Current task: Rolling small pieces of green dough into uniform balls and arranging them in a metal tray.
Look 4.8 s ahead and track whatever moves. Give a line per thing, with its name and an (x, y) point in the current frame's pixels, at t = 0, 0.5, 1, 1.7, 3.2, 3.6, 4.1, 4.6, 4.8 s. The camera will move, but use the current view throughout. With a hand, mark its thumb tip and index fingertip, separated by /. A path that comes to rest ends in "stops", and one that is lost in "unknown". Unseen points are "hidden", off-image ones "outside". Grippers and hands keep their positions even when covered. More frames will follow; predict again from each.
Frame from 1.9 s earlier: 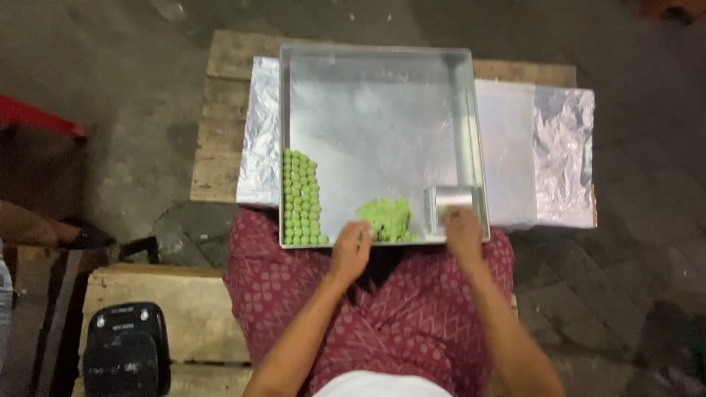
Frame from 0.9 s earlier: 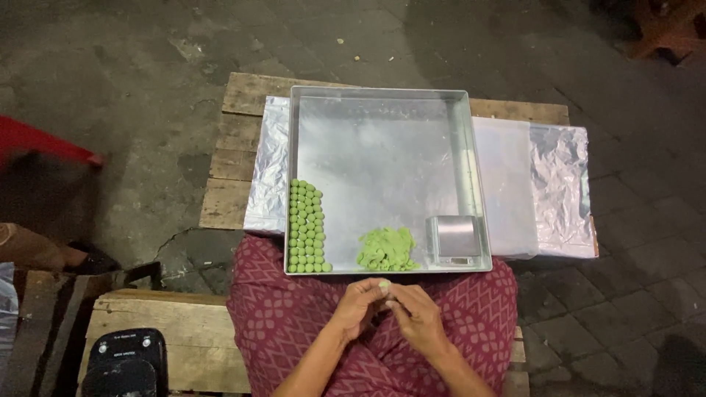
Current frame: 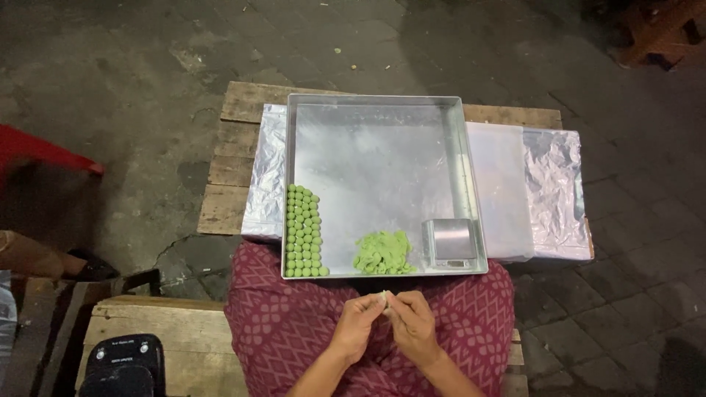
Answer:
small green dough ball: (385, 300) (386, 313) (388, 299) (387, 302) (386, 302) (394, 315) (391, 305) stops
left hand: (383, 302)/(392, 304) (388, 311)/(393, 323) (380, 295)/(391, 312) (381, 292)/(390, 312) (381, 294)/(395, 310) (391, 310)/(399, 327) (383, 292)/(389, 318) stops

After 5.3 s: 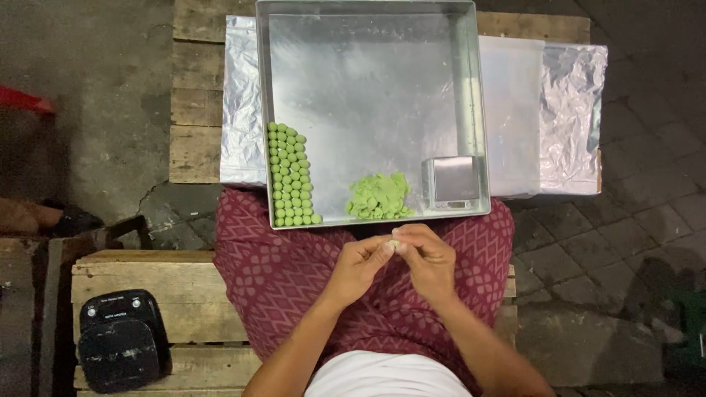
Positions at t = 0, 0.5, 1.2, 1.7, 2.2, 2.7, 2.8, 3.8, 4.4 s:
small green dough ball: (394, 245) (394, 255) (397, 258) (396, 242) (396, 258) stops
left hand: (387, 246)/(401, 253) (383, 244)/(390, 273) (386, 250)/(399, 272) (394, 247)/(394, 236) (393, 257)/(399, 252) (391, 256)/(390, 230) (389, 255)/(389, 232) (385, 257)/(388, 233) (387, 255)/(393, 230)
right hand: (397, 247)/(394, 239) (390, 260)/(391, 246) (391, 266)/(392, 244) (400, 245)/(398, 238) (395, 262)/(397, 247) (388, 264)/(391, 252) (390, 263)/(395, 254) (396, 258)/(391, 250) (388, 261)/(389, 253)

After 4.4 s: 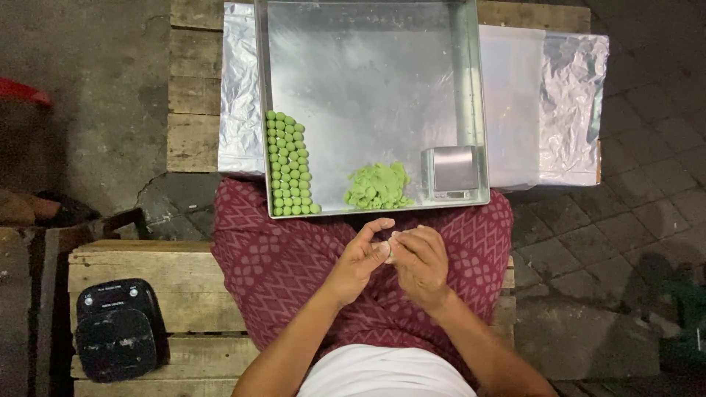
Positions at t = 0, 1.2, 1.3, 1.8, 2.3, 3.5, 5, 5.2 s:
small green dough ball: (390, 249) (391, 252) (390, 254) (389, 252) (382, 236) (392, 224) (398, 208) (404, 205)
left hand: (386, 246)/(392, 221) (383, 245)/(388, 219) (382, 244)/(389, 219) (387, 249)/(388, 222) (389, 240)/(389, 214) (397, 227)/(392, 192) (401, 210)/(398, 191) (410, 211)/(413, 183)
right hand: (386, 252)/(387, 243) (388, 256)/(389, 247) (386, 261)/(388, 248) (387, 257)/(389, 243) (387, 247)/(385, 229) (387, 228)/(384, 208) (395, 218)/(399, 200) (422, 193)/(424, 163)

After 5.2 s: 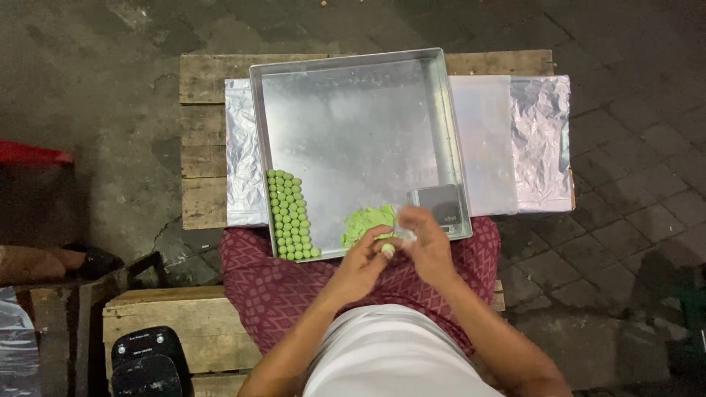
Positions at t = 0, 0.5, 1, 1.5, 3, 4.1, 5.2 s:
left hand: (393, 255)/(394, 229) (405, 269)/(400, 196) (423, 249)/(419, 196) (423, 290)/(433, 229) (416, 249)/(411, 200) (371, 226)/(398, 209) (368, 223)/(390, 204)
right hand: (401, 239)/(402, 211) (428, 208)/(414, 173) (418, 223)/(392, 207) (427, 220)/(391, 226) (424, 227)/(389, 213) (384, 277)/(382, 220) (361, 298)/(362, 231)

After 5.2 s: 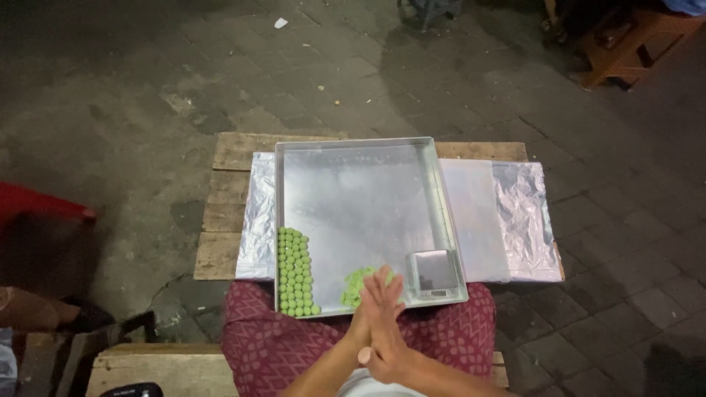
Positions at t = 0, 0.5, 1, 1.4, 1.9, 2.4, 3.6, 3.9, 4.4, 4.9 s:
small green dough ball: hidden hidden hidden hidden hidden (381, 299) (381, 297) (378, 298) (325, 291) (309, 296)
left hand: (369, 283)/(389, 268) (383, 295)/(392, 273) (369, 277)/(391, 261) (371, 280)/(377, 262) (357, 268)/(374, 253) (361, 266)/(390, 270) (381, 301)/(378, 279) (378, 301)/(374, 281) (383, 319)/(372, 296) (377, 320)/(368, 297)
right hand: (362, 347)/(364, 283) (369, 320)/(373, 268) (374, 285)/(380, 242) (367, 286)/(370, 238) (361, 320)/(365, 251) (381, 289)/(383, 271) (377, 305)/(371, 288) (376, 306)/(367, 292) (327, 295)/(328, 285) (315, 296)/(311, 294)

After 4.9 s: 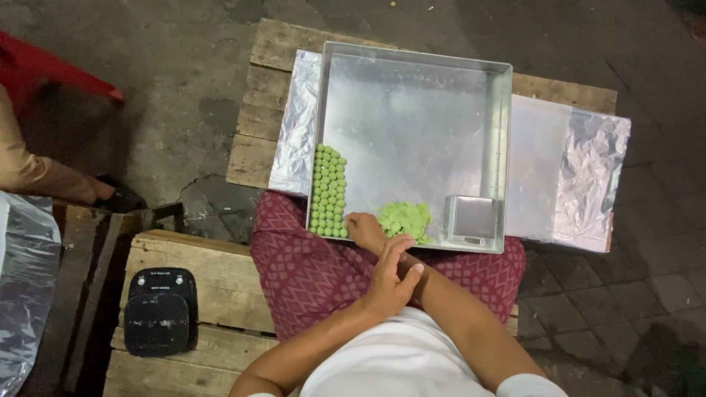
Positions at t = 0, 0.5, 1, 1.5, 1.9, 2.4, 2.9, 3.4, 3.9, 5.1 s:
small green dough piece: hidden hidden hidden (393, 229) (392, 229) (394, 234) (422, 238) (417, 240) (457, 228) (420, 229)
left hand: (420, 265)/(414, 241) (385, 242)/(381, 230) (381, 230)/(379, 218) (381, 238)/(389, 224) (382, 239)/(389, 220) (383, 240)/(391, 229) (395, 238)/(392, 226) (411, 236)/(414, 237) (394, 226)/(396, 226) (417, 230)/(416, 219)
right hand: (349, 224)/(345, 220) (406, 231)/(401, 221) (419, 232)/(419, 224) (390, 231)/(391, 224) (386, 236)/(388, 226) (391, 238)/(392, 231) (419, 240)/(421, 232) (413, 245)/(415, 235) (452, 234)/(454, 223) (423, 228)/(427, 222)

